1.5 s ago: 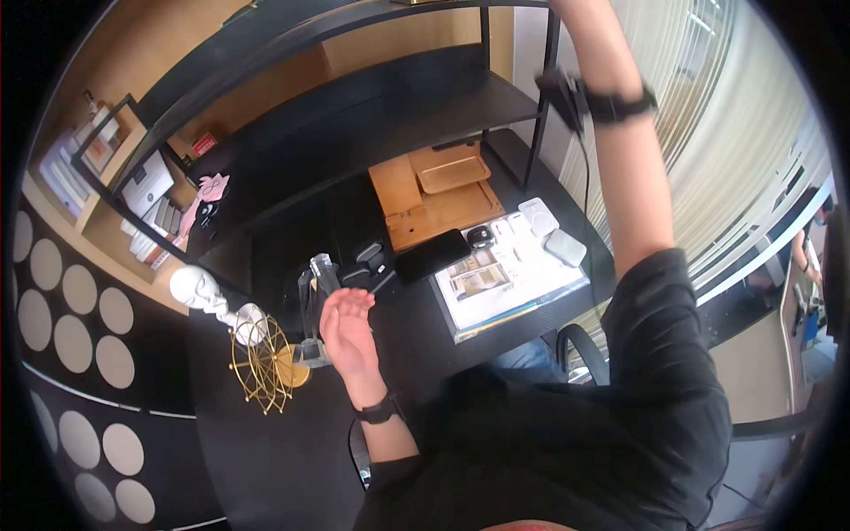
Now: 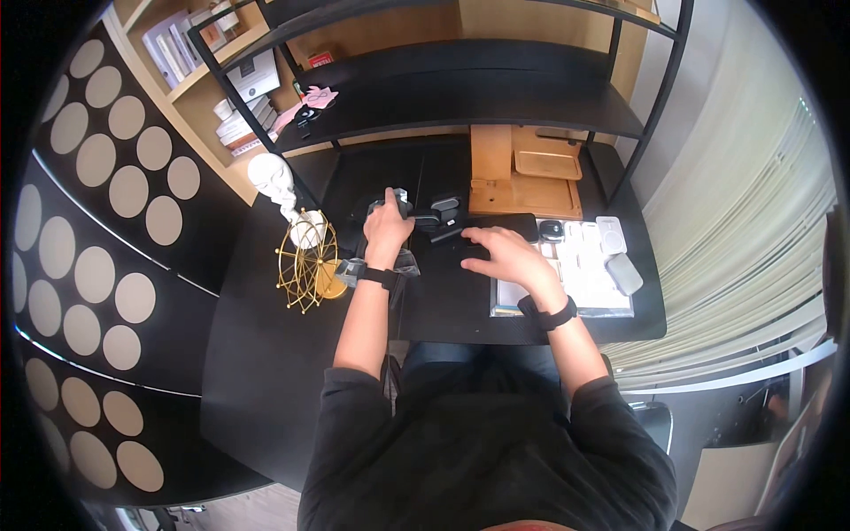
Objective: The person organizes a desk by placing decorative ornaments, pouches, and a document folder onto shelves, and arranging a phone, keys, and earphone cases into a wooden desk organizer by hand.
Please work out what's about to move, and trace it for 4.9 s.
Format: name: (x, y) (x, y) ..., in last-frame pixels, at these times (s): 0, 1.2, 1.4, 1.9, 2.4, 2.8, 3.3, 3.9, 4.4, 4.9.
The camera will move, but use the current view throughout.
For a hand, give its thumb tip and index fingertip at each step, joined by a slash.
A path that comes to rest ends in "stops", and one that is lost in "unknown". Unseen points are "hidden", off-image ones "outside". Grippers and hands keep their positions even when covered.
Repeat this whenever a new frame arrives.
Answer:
crystal trophy with thick column: (397, 228) (458, 251) (488, 246) outside outside outside hidden hidden outside outside
crystal trophy with slim angled column: (356, 260) (356, 260) (356, 260) (356, 260) (356, 260) (356, 260) (356, 260) (369, 229) (380, 202) outside
left hand: (411, 221)/(388, 187) (478, 255)/(442, 210) (459, 279)/(426, 223) (421, 263)/(407, 235) (417, 261)/(407, 237) (418, 263)/(410, 241) (382, 254)/(366, 236) (380, 234)/(361, 226) (388, 211)/(372, 206) outside
right hand: (466, 263)/(465, 231) (446, 257)/(462, 240) (461, 245)/(473, 234) outside outside outside unknown

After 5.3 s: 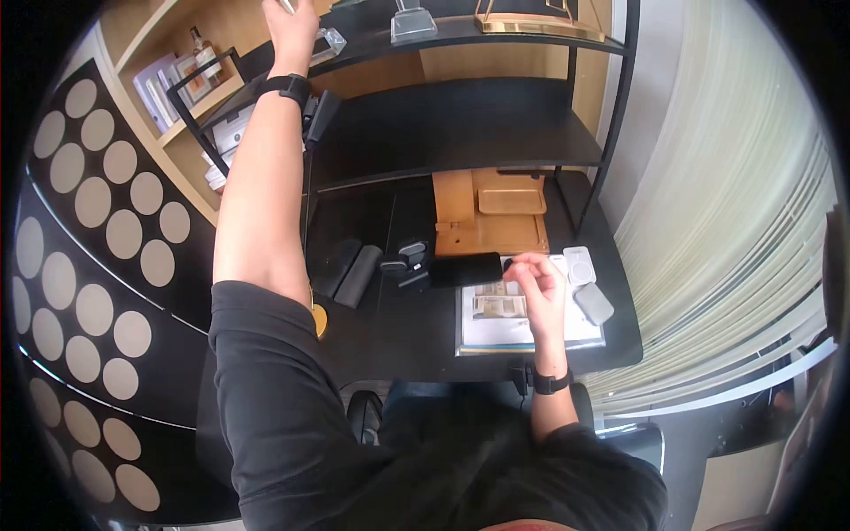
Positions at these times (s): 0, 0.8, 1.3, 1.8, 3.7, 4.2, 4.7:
crystal trophy with slim angled column: (313, 32) (323, 56) stops
gold Ferris wheel ornament: (319, 316) (319, 316) (283, 319) (268, 317) hidden hidden (255, 80)
left hand: outside (273, 89)/(248, 60) (281, 302)/(261, 287) (262, 313)/(241, 284) unknown
right hand: (516, 267)/(514, 258) (519, 268)/(514, 263) (495, 283)/(491, 278) (336, 307)/(333, 245) unknown

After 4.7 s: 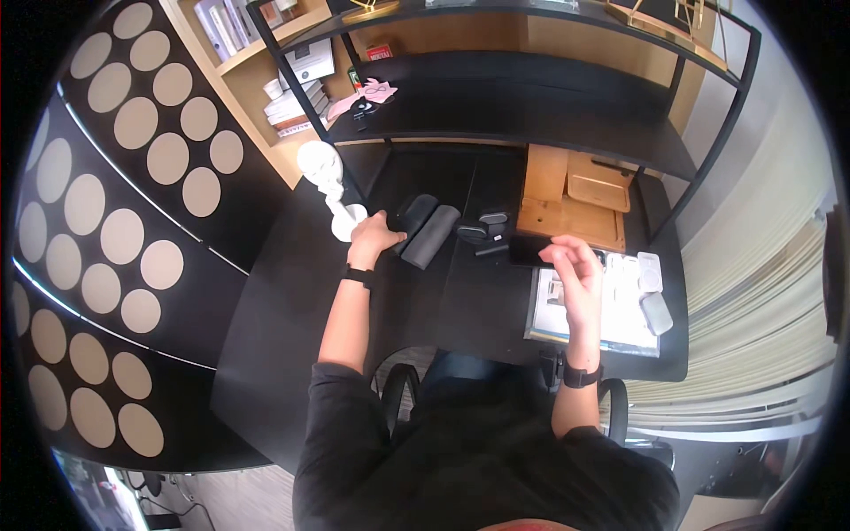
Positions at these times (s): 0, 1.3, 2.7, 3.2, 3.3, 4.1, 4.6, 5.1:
black pouch: (412, 219) (382, 99) (381, 110) stops
long gray case: (432, 236) (432, 236) (436, 229) (407, 184) (411, 155) (417, 100) stops
left hand: (402, 235)/(383, 218) (385, 106)/(366, 101) (421, 252)/(408, 224) (400, 245)/(373, 201) (395, 247)/(366, 196) (359, 232)/(343, 197) (362, 230)/(346, 193) (375, 234)/(364, 194)
right hand: (551, 253)/(551, 240) (592, 264)/(590, 254) (458, 269)/(462, 257) (394, 203)/(429, 170) (393, 175)/(425, 139) (405, 102)/(425, 108) (441, 164)/(455, 163) (487, 262)/(474, 212)

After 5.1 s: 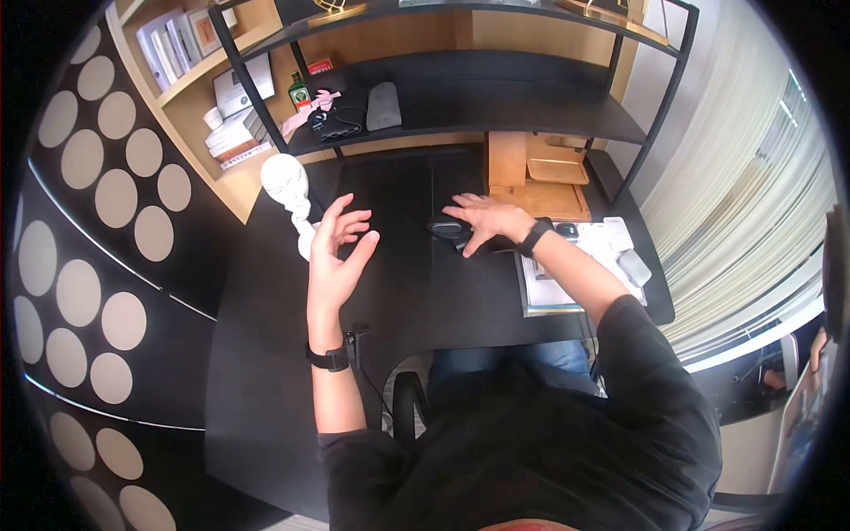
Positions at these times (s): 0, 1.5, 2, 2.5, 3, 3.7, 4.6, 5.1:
bunch of small dark cases: (456, 228) (423, 106) (434, 105) stops
black smartphone: (505, 242) (505, 242) (505, 242) (505, 242) (517, 236) (519, 225) (496, 179) (503, 158)
left hand: (371, 236)/(352, 196) (360, 232)/(347, 200) (367, 233)/(359, 204) (396, 240)/(390, 211) (407, 245)/(404, 217) (470, 237)/(466, 209) (465, 253)/(463, 224) (463, 259)/(464, 234)
right hand: (471, 253)/(448, 207) (417, 128)/(427, 89) (506, 171)/(502, 150) (559, 231)/(567, 226) (531, 236)/(554, 224) (521, 209)/(520, 197) (504, 180)/(504, 190) (511, 150)/(514, 156)

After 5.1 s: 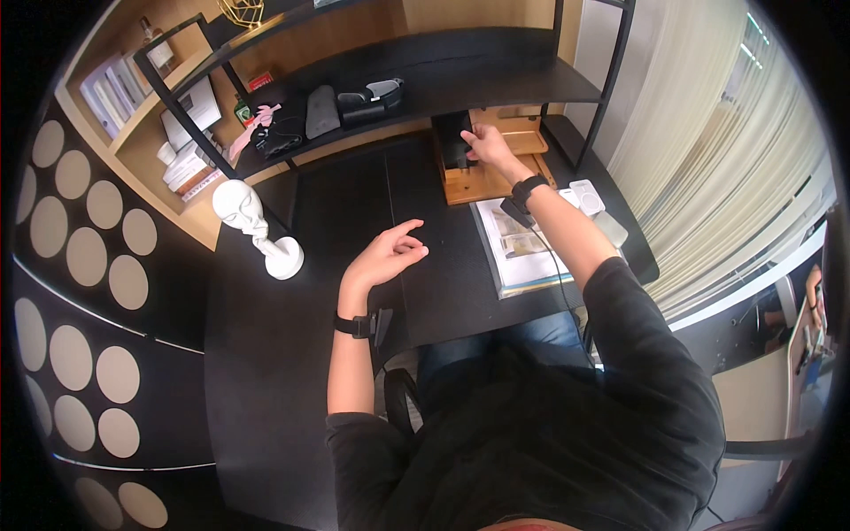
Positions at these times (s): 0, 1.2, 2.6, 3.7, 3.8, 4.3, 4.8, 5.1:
black and silver car key: hidden hidden (527, 190) (496, 139) stops
white earphone case: hidden hidden hidden (552, 201) (552, 201) (553, 188) (554, 175) (525, 136)
left hand: (424, 253)/(422, 226) (423, 252)/(421, 225) (422, 251)/(420, 225) (411, 221)/(411, 211) (447, 218)/(446, 209) (563, 212)/(563, 188) (557, 182)/(559, 163) (527, 143)/(529, 124)
right hand: (460, 130)/(465, 136) (465, 174)/(477, 157) (530, 209)/(524, 188) (564, 183)/(561, 167) (575, 197)/(570, 177) (573, 205)/(570, 192) stops

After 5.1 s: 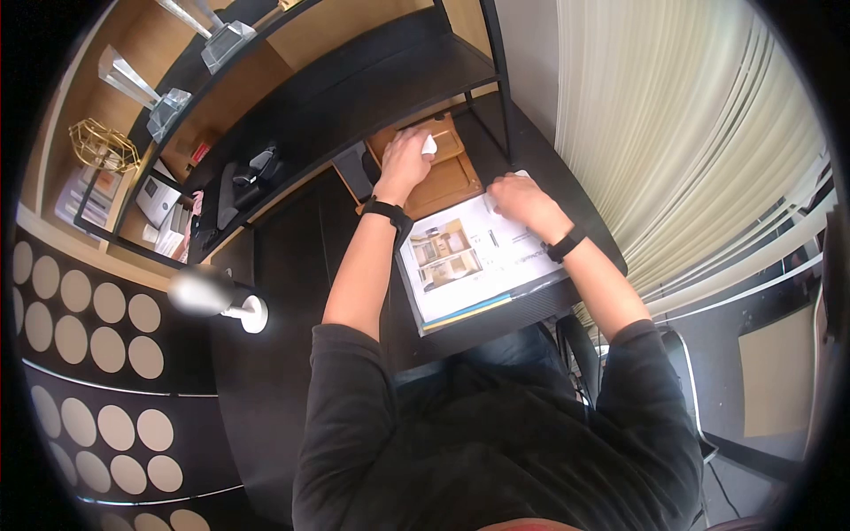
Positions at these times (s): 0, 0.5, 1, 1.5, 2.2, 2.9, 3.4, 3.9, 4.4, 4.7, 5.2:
white earphone case: hidden hidden (477, 176) (441, 141) stops
white magnetic power bank: hidden hidden hidden hidden (509, 191) (440, 174) stops
gray rounded power bank: (554, 228) (554, 228) (554, 228) (554, 228) (554, 228) (554, 228) (554, 228) (536, 221) (405, 200) (407, 202) (414, 188)
left hand: (429, 154)/(428, 131) (430, 158)/(429, 139) (420, 235)/(414, 215) (412, 270)/(408, 249) (427, 274)/(427, 253) (396, 287)/(392, 266) (382, 293)/(378, 274) (394, 300)/(389, 279) (396, 305)/(393, 285) (401, 303)/(397, 283) (415, 309)/(413, 288)
right hand: (500, 204)/(501, 198) (502, 204)/(501, 200) (481, 186)/(484, 171) (446, 152)/(444, 137) (510, 207)/(520, 180) (438, 189)/(454, 179) (457, 201)/(479, 182) (536, 235)/(534, 203) (404, 214)/(415, 201) (404, 224)/(409, 204) (414, 204)/(418, 196)

